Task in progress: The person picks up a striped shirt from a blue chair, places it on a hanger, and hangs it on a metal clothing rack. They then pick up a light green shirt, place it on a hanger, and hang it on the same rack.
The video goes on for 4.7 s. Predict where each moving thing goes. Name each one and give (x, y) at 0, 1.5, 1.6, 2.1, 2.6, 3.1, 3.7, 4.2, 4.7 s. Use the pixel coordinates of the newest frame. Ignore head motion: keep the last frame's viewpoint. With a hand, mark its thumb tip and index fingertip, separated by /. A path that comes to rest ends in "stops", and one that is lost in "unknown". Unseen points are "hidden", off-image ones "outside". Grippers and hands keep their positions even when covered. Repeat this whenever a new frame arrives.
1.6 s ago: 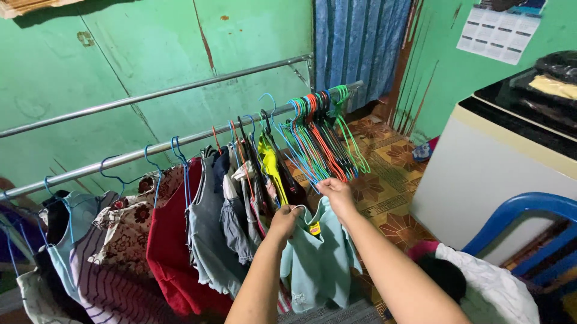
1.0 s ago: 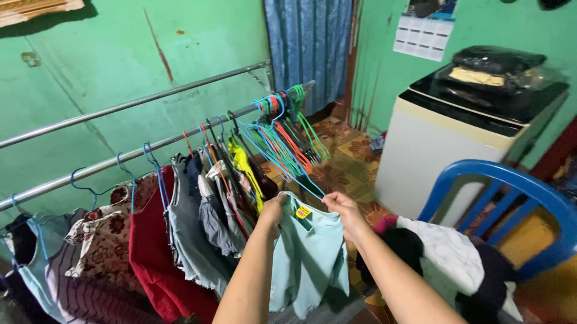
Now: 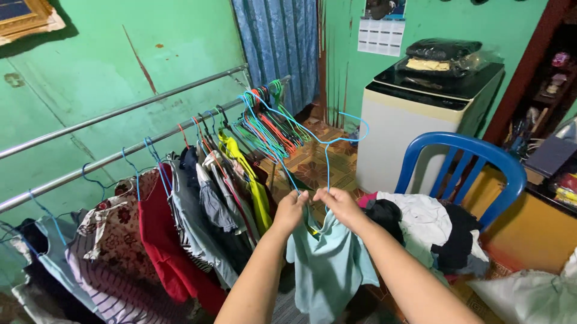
light green shirt: (328, 263) (333, 269) (327, 268) (325, 271) (329, 266) (333, 250) (335, 251) (331, 250) (341, 250)
blue wire hanger: (302, 151) (355, 160) (353, 158) (362, 156) (371, 149) (339, 175) (338, 185) (337, 192) (336, 184)
left hand: (307, 193)/(309, 199) (333, 207)/(330, 214) (328, 205)/(325, 213) (311, 205)/(308, 210) (311, 202)/(309, 209) (313, 184)/(319, 191) (310, 185)/(317, 185) (302, 178)/(305, 183) (288, 193)/(296, 201)
right hand: (320, 192)/(315, 200) (376, 178)/(370, 169) (377, 185)/(371, 168) (397, 163)/(380, 173) (411, 158)/(393, 170) (374, 189)/(363, 200) (369, 197)/(363, 203) (355, 220)/(358, 228) (362, 195)/(356, 200)

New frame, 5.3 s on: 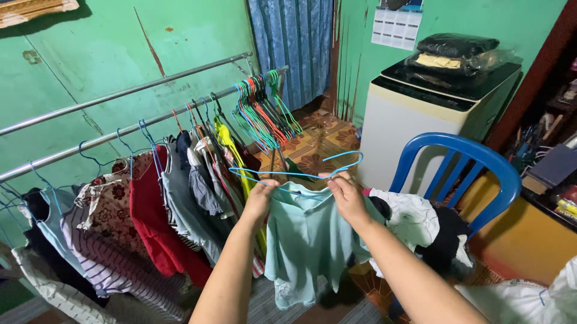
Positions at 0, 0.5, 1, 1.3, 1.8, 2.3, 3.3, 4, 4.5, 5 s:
light green shirt: (308, 238) (305, 239) (305, 239) (298, 239) (304, 239) (302, 248) (283, 230) (276, 234) (290, 245) (241, 261)
blue wire hanger: (308, 177) (316, 178) (321, 190) (319, 193) (323, 193) (307, 186) (262, 166) (256, 167) (257, 182) (219, 194)
left hand: (276, 184)/(279, 184) (260, 176)/(268, 178) (249, 175)/(255, 172) (244, 175)/(245, 181) (267, 194)/(259, 179) (298, 191)/(296, 194) (264, 168)/(263, 176) (258, 164)/(251, 165) (279, 194)/(273, 198) (215, 209)/(221, 210)
right hand: (329, 183)/(324, 181) (333, 183)/(328, 182) (333, 186)/(334, 198) (335, 191)/(337, 203) (324, 191)/(329, 200) (312, 188)/(317, 192) (327, 197)/(332, 175) (309, 186)/(307, 187) (300, 204)/(296, 213) (276, 202)/(273, 197)

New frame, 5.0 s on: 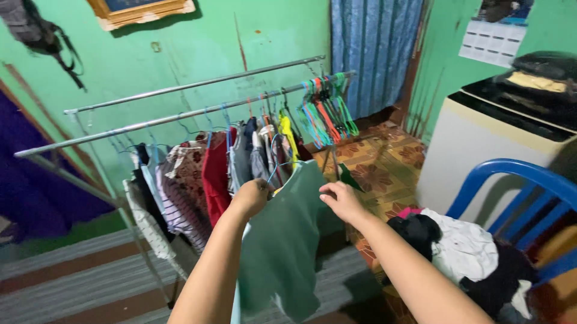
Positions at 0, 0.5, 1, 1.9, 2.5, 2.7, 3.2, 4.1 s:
light green shirt: (281, 243) (233, 259) (145, 286) (90, 298) (48, 279) (39, 269) outside outside
blue wire hanger: (272, 178) (221, 180) (89, 222) (20, 238) outside outside outside outside
left hand: (266, 191)/(271, 193) (198, 192)/(203, 197) (87, 215)/(100, 223) (18, 231)/(25, 238) outside outside outside outside
right hand: (322, 198)/(320, 192) (279, 193)/(278, 189) (199, 233)/(201, 205) (157, 214)/(157, 213) (82, 217)/(81, 216) (58, 202)/(60, 205) (15, 191)/(21, 190) outside

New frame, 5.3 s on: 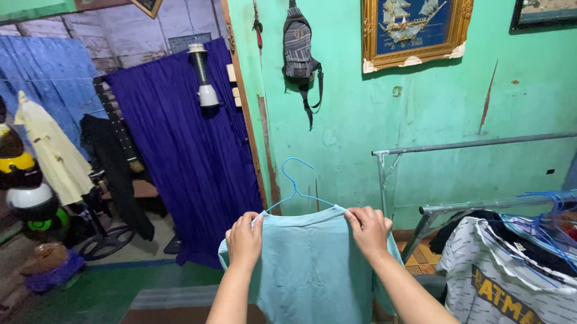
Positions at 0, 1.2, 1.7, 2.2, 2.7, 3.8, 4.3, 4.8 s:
light green shirt: (307, 268) (314, 200) (316, 185) (332, 174) (352, 166) (400, 152) (430, 151) (469, 147)
blue wire hanger: (297, 194) (314, 147) (325, 138) (342, 131) (364, 128) (432, 122) (471, 120) (518, 118)
left hand: (261, 218)/(258, 219) (288, 163)/(286, 164) (301, 148)/(300, 150) (319, 140)/(319, 142) (342, 135)/(342, 137) (405, 124)/(406, 126) (440, 122)/(440, 124) (482, 117)/(481, 118)
right hand: (347, 214)/(347, 213) (348, 165)/(350, 165) (354, 158)/(356, 158) (368, 148)/(369, 148) (387, 144)/(390, 144) (449, 143)/(450, 141) (487, 141)/(488, 141) (528, 147)/(540, 142)

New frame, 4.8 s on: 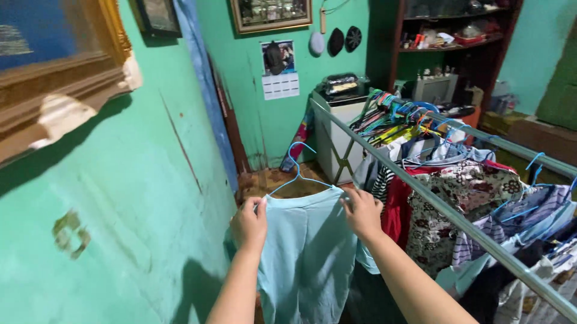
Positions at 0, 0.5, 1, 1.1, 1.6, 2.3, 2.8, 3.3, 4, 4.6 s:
light green shirt: (305, 252) (302, 225) (305, 204) (305, 199) (312, 177) (316, 167) stops
blue wire hanger: (298, 178) (299, 155) (302, 140) (303, 137) (312, 115) (318, 110) (316, 118) (319, 123) stops
left hand: (264, 202)/(261, 204) (267, 173)/(266, 174) (275, 152)/(274, 154) (277, 150)/(275, 151) (286, 125)/(284, 126) (296, 114)/(294, 116) (297, 127)/(296, 129) (300, 127)/(298, 127) (304, 123)/(299, 114) (302, 140)/(294, 128)
right hand: (341, 203)/(342, 190) (332, 181)/(335, 161) (331, 162)/(335, 144) (332, 157)/(335, 140) (335, 132)/(338, 118) (340, 128)/(344, 116) (339, 136)/(342, 127) (329, 139)/(332, 128) (324, 130)/(327, 117) (328, 147)/(329, 129)

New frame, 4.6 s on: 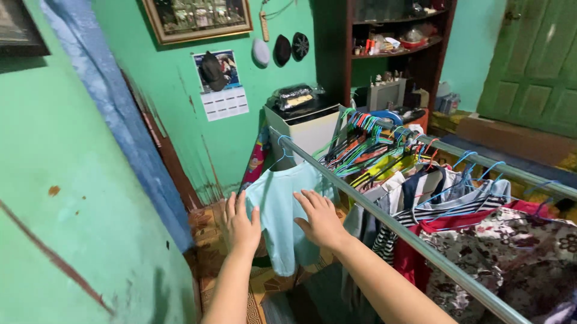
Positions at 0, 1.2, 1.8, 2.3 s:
left hand: (258, 210)/(244, 193) outside/(235, 295) outside outside
right hand: (296, 221)/(294, 193) outside/(326, 297) outside outside

